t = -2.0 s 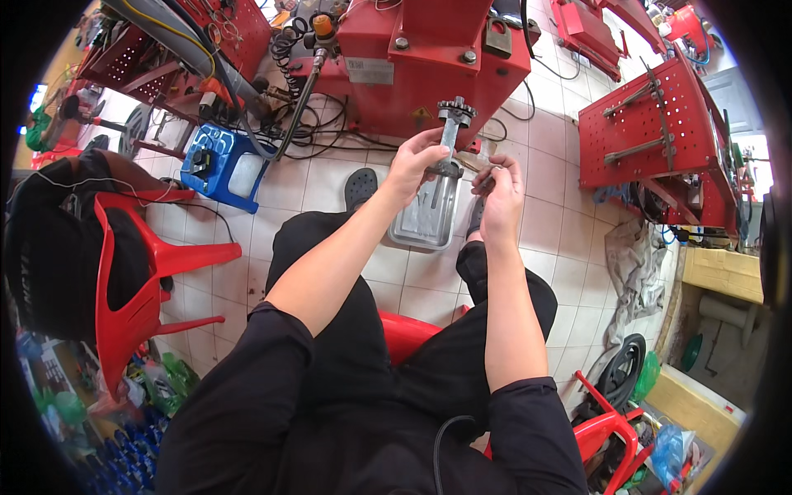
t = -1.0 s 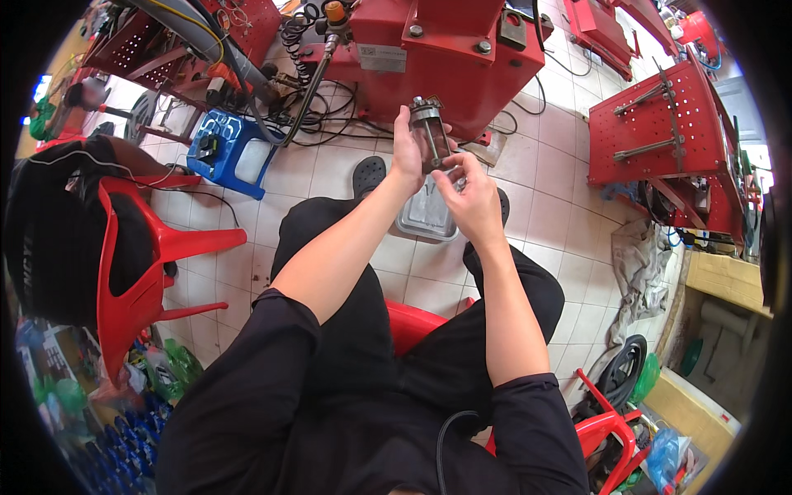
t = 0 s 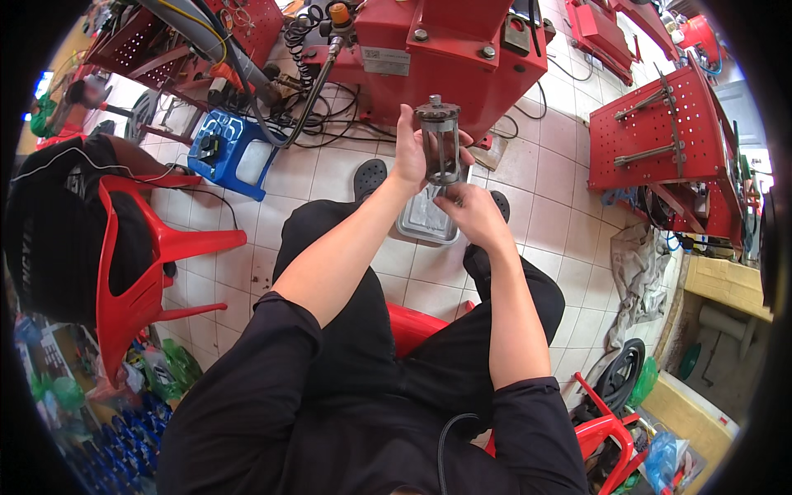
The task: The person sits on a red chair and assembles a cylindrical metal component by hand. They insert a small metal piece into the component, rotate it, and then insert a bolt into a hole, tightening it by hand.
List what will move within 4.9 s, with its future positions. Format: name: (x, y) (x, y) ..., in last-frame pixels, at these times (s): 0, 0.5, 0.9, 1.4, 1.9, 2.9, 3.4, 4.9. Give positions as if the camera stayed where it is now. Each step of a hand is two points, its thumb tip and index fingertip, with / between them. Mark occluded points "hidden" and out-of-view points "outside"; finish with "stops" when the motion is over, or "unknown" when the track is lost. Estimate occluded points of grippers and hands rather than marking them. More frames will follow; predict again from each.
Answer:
cylindrical metal component with sprocket: (441, 145) (433, 141) (437, 145) (449, 141) (452, 138) (454, 140) stops
silver bolt: hidden hidden hidden hidden (492, 159) (480, 166) (486, 173) (485, 178)
left hand: (403, 105)/(466, 138) (381, 101)/(446, 121) (393, 98)/(458, 131) (422, 105)/(462, 129) (447, 121)/(454, 135) (449, 122)/(455, 132) (452, 124)/(458, 129) (461, 135)/(461, 131)
right hand: (440, 200)/(445, 200) (432, 196)/(439, 192) (425, 202)/(438, 197) (447, 195)/(454, 193) (506, 155)/(500, 148) (495, 157)/(494, 177) (504, 163)/(497, 180) (496, 174)/(493, 179)

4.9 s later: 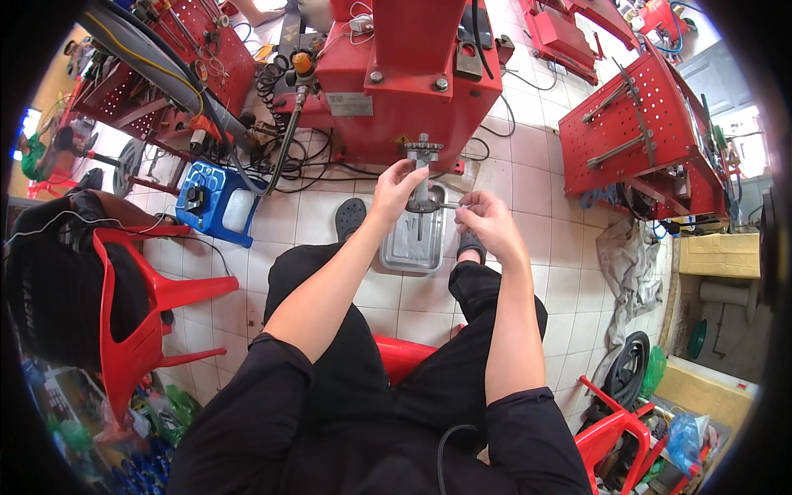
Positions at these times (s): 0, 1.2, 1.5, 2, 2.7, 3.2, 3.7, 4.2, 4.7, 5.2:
right hand: (461, 202)/(460, 206) (459, 199)/(459, 196) (454, 203)/(457, 201) (457, 201)/(459, 195) (458, 196)/(460, 187) (456, 198)/(458, 187) (458, 197)/(459, 181) (460, 199)/(462, 189) stops

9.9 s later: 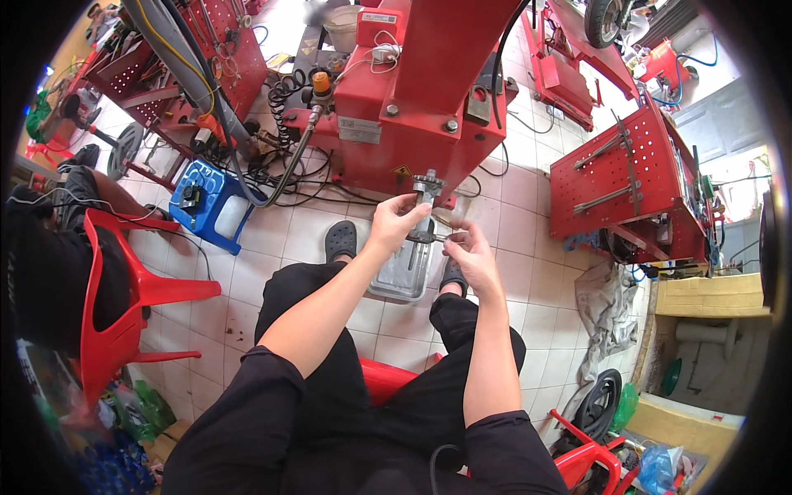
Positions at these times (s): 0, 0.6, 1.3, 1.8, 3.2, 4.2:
right hand: (450, 236)/(451, 225) (447, 232)/(446, 228) (447, 233)/(445, 236) (449, 235)/(448, 238) (453, 230)/(446, 244) (446, 235)/(443, 256)

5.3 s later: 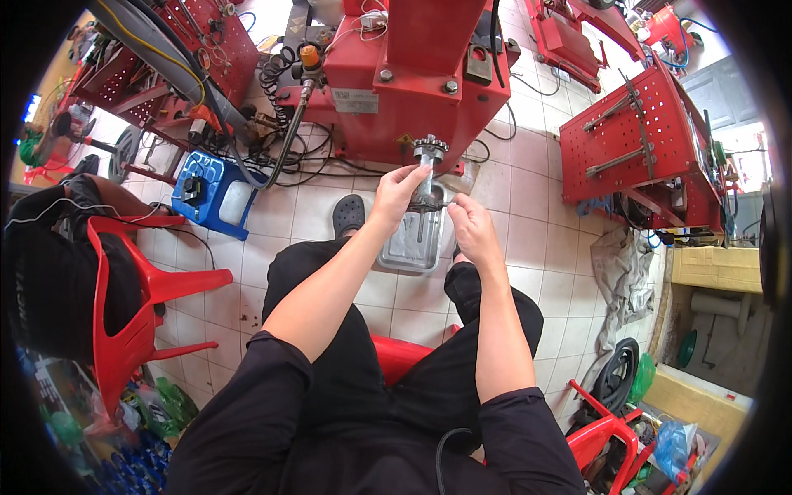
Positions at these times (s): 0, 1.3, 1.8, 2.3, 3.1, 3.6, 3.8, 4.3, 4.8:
cylindrical metal component with sprocket: (427, 177) (426, 172) (430, 172) (430, 174) (428, 173) (435, 178) (451, 183) (447, 199) (455, 197)
silver bolt: (447, 204) (450, 199) (451, 201) (454, 200) (455, 154) (464, 160) (460, 163) (449, 170) (438, 178)
left hand: (426, 168)/(431, 173) (426, 167)/(429, 170) (429, 171)/(432, 163) (429, 171)/(433, 170) (416, 165)/(427, 170) (423, 171)/(437, 177) (432, 175)/(436, 188) (428, 175)/(432, 175) (441, 206)/(451, 188)
right hand: (452, 206)/(456, 215) (456, 198)/(455, 203) (458, 199)/(452, 209) (460, 193)/(455, 212) (445, 190)/(460, 172) (451, 187)/(458, 177) (459, 187)/(472, 178) (440, 212)/(456, 191) (447, 209)/(464, 188)

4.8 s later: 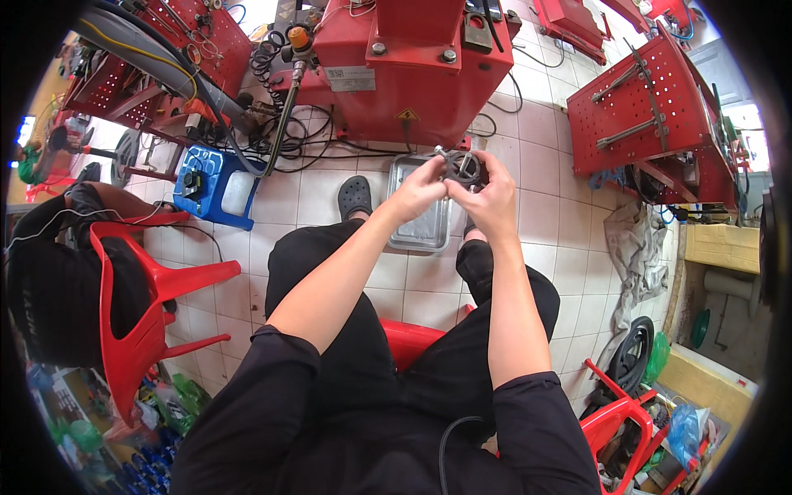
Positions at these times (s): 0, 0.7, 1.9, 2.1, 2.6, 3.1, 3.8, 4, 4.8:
cylindrical metal component with sprocket: (460, 171) (430, 177) (434, 185) (432, 180) (432, 175) (420, 163) stops
silver bolt: (441, 151) (404, 146) (416, 153) (408, 151) (407, 138) (400, 130) stops
left hand: (445, 181)/(456, 162) (439, 174)/(443, 175) (442, 170)/(447, 177) (438, 161)/(446, 170) (434, 142)/(439, 165) (424, 134)/(426, 158) (428, 129)/(427, 153) stops
right hand: (451, 183)/(469, 160) (456, 177)/(464, 168) (473, 162)/(468, 171) (484, 165)/(480, 170) (433, 223)/(433, 219) (419, 237)/(424, 234) (423, 236)/(425, 238) (423, 237)/(426, 238) (418, 218)/(413, 218)

